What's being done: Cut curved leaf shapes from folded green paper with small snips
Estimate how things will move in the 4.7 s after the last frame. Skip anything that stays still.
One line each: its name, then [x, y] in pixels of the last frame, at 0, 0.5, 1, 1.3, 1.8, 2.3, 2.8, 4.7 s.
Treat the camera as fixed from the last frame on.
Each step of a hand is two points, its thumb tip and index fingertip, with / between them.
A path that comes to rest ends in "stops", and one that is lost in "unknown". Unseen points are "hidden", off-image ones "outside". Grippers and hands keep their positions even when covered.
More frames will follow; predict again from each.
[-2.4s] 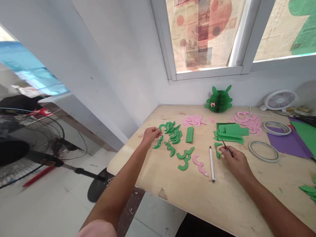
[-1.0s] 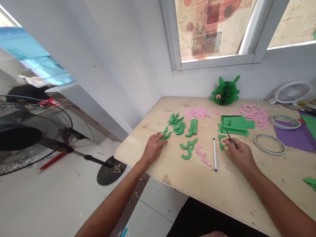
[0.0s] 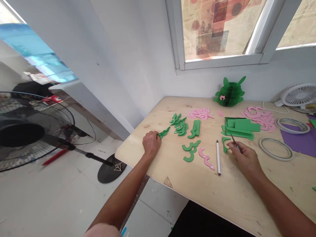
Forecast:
curly green paper cutout: [175, 118] [175, 118] [176, 118] [173, 119] [170, 119] [166, 121] [156, 126] [163, 120]
left hand: [157, 137]/[159, 136] [159, 134]/[160, 128] [170, 125]/[171, 125] [164, 123]/[166, 124] [161, 121]/[163, 119] [157, 121]/[159, 120] [150, 130]/[151, 129] [156, 123]/[157, 118]

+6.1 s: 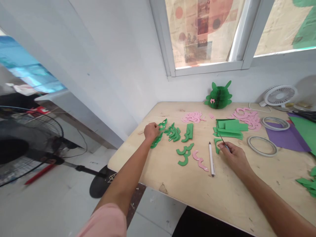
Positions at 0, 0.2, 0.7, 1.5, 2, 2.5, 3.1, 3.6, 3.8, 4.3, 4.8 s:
small metal snips: [226, 144] [225, 144] [225, 145] [227, 143] [229, 144] [236, 141] [235, 142] [233, 142] [232, 143] [230, 143] [230, 144]
curly green paper cutout: [162, 125] [162, 124] [170, 127] [188, 137] [215, 144] [218, 147] [196, 136] [220, 149] [220, 149] [219, 152] [191, 146]
left hand: [158, 128]/[158, 129] [158, 127]/[158, 129] [167, 132]/[164, 135] [181, 144]/[180, 147] [207, 151]/[205, 156] [208, 152]/[206, 156] [196, 143]/[192, 147] [216, 159]/[214, 161] [221, 160]/[215, 161] [222, 152]/[216, 153] [194, 146]/[188, 144]
right hand: [220, 145]/[219, 149] [220, 145]/[219, 149] [220, 145]/[218, 148] [220, 145]/[219, 146] [222, 144]/[220, 147] [227, 142]/[226, 146] [225, 143]/[227, 147] [223, 145]/[228, 150] [223, 144]/[226, 149] [221, 145]/[224, 149] [220, 145]/[222, 149]

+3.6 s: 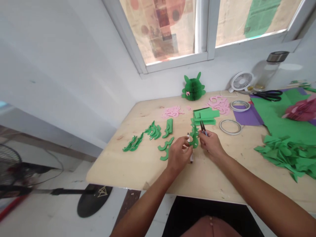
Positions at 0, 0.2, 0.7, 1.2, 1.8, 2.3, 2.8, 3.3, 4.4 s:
curly green paper cutout: [194, 137] [194, 137] [194, 140] [168, 140] [129, 140] [130, 140] [131, 142] [128, 140] [126, 140]
left hand: [191, 147]/[189, 149] [195, 147]/[190, 149] [195, 140]/[191, 142] [169, 140]/[164, 139] [129, 142]/[127, 140] [127, 140]/[128, 138] [128, 143]/[128, 139] [126, 145]/[125, 139] [126, 143]/[127, 143]

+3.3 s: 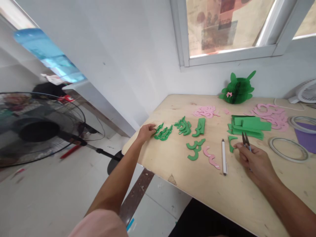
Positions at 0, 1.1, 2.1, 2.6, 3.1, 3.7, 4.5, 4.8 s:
left hand: [157, 132]/[157, 127] [158, 131]/[158, 131] [168, 134]/[166, 134] [162, 132]/[163, 135] [157, 139]/[157, 138] [157, 140]/[158, 141] [163, 135]/[163, 134] [175, 126]/[174, 125]

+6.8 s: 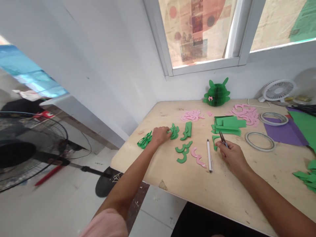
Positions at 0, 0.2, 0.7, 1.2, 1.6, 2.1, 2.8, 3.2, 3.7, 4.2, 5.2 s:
bunch of green paper leaf cutouts: [145, 140] [145, 140] [145, 140] [145, 140] [145, 140] [145, 140] [145, 140] [152, 140] [153, 136] [158, 129] [156, 131]
pile of curved green paper cutouts: [174, 132] [174, 131] [180, 133] [182, 133] stops
small curved green paper cutout: hidden hidden hidden [174, 132] [174, 130] [170, 131] [148, 138] hidden hidden hidden hidden
left hand: [170, 134]/[169, 133] [170, 134]/[170, 135] [169, 132]/[171, 130] [171, 132]/[172, 131] [171, 129]/[171, 128] [167, 125]/[168, 126] [146, 134]/[150, 135] [153, 142]/[150, 133] [157, 140]/[155, 133] [163, 133]/[161, 127] [177, 152]/[176, 140]

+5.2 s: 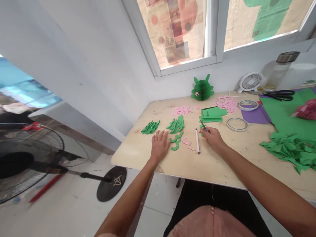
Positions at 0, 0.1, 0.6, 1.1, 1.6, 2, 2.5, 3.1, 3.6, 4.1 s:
pile of curved green paper cutouts: [174, 126] [174, 126] [174, 126] [174, 126] [171, 124] [170, 125] [167, 121] stops
left hand: [169, 142]/[168, 133] [169, 140]/[167, 132] [168, 130]/[166, 123] [168, 131]/[170, 124] [166, 127]/[168, 127] [165, 127]/[167, 128] [168, 130]/[171, 125] [173, 132]/[172, 132] [170, 127]/[170, 129] [177, 129]/[177, 130]

